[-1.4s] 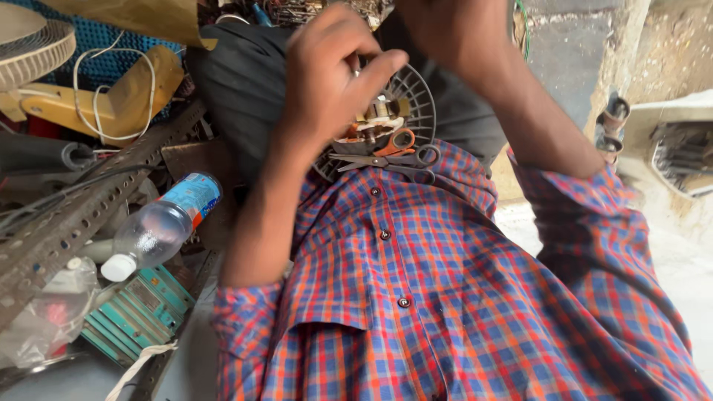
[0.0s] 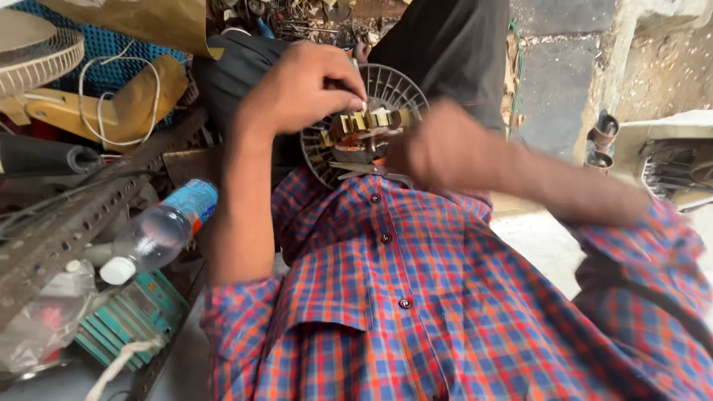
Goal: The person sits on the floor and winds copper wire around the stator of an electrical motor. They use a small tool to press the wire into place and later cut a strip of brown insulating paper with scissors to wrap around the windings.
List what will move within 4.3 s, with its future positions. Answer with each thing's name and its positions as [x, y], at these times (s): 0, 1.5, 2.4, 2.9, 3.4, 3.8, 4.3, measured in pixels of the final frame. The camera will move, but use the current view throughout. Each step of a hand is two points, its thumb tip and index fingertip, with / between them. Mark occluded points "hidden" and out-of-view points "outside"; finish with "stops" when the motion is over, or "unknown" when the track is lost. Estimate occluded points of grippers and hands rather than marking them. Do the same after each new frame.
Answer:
motor stator with copper windings: [365, 124] [378, 122] [367, 136] [370, 129] [371, 133] [382, 125] [373, 148]
thin copper wire: hidden [383, 70] [387, 81] [388, 85] [408, 73] [437, 57] [437, 57]
left hand: [381, 88]/[375, 79] [373, 136]/[373, 133] [382, 97]/[380, 89] [369, 145]/[346, 101] [373, 147]/[351, 101] [382, 137]/[378, 125] [353, 166]/[341, 141]
right hand: [415, 145]/[420, 144] [400, 86]/[402, 80] [391, 147]/[393, 142] [404, 54]/[409, 50] unknown

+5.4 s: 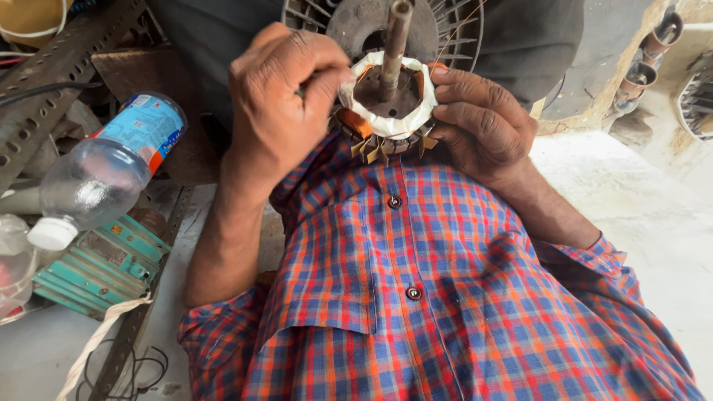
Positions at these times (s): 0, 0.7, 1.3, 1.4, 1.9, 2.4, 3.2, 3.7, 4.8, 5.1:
motor stator with copper windings: [387, 100] [389, 76] [409, 78] [407, 84] [396, 73] [376, 81] [360, 106] [358, 101] [373, 97] [383, 93]
thin copper wire: [459, 27] [459, 27] hidden hidden hidden hidden hidden hidden hidden [474, 116]
left hand: [363, 62]/[350, 64] [380, 96]/[357, 33] [404, 107]/[402, 79] [409, 105]/[410, 88] [387, 90]/[388, 76] [404, 11]/[388, 8] [399, 62]/[392, 43] [414, 45]/[396, 31] [409, 36]/[383, 24] [381, 79]/[371, 65]
right hand: [424, 133]/[442, 108] [443, 80]/[452, 64] [446, 85]/[423, 44] [448, 90]/[422, 60] [426, 69]/[418, 57] [446, 18]/[454, 8] [421, 126]/[424, 116] [419, 52]/[412, 44] outside [437, 139]/[428, 129]

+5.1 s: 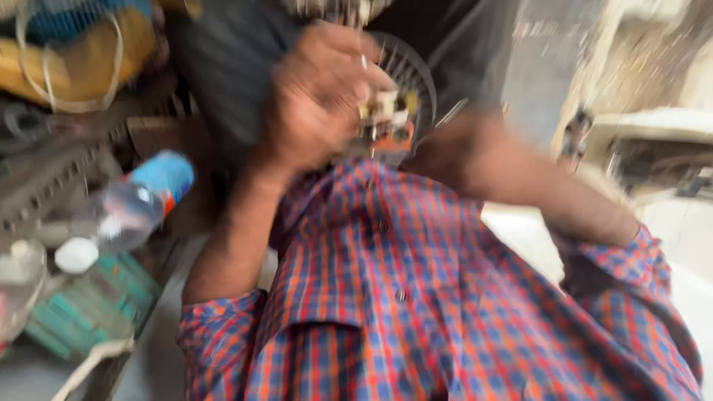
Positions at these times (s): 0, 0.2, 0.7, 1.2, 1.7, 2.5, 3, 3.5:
motor stator with copper windings: [377, 111] [383, 104] [378, 113] [388, 112] [365, 109] [369, 118] [370, 109] [333, 121]
thin copper wire: [450, 114] [455, 111] [466, 104] [477, 97] hidden hidden [430, 114] hidden
left hand: [375, 100]/[365, 90] [379, 122]/[375, 113] [377, 125]/[374, 122] [390, 112]/[389, 97] [385, 66]/[381, 58] [382, 130]/[377, 128] [366, 101]/[362, 97] [186, 121]/[178, 132]
right hand: [423, 145]/[415, 138] [415, 57]/[417, 54] [424, 100]/[419, 90] [431, 132]/[425, 124] [409, 136]/[415, 132] [415, 101]/[413, 92] [413, 146]/[405, 143] unknown

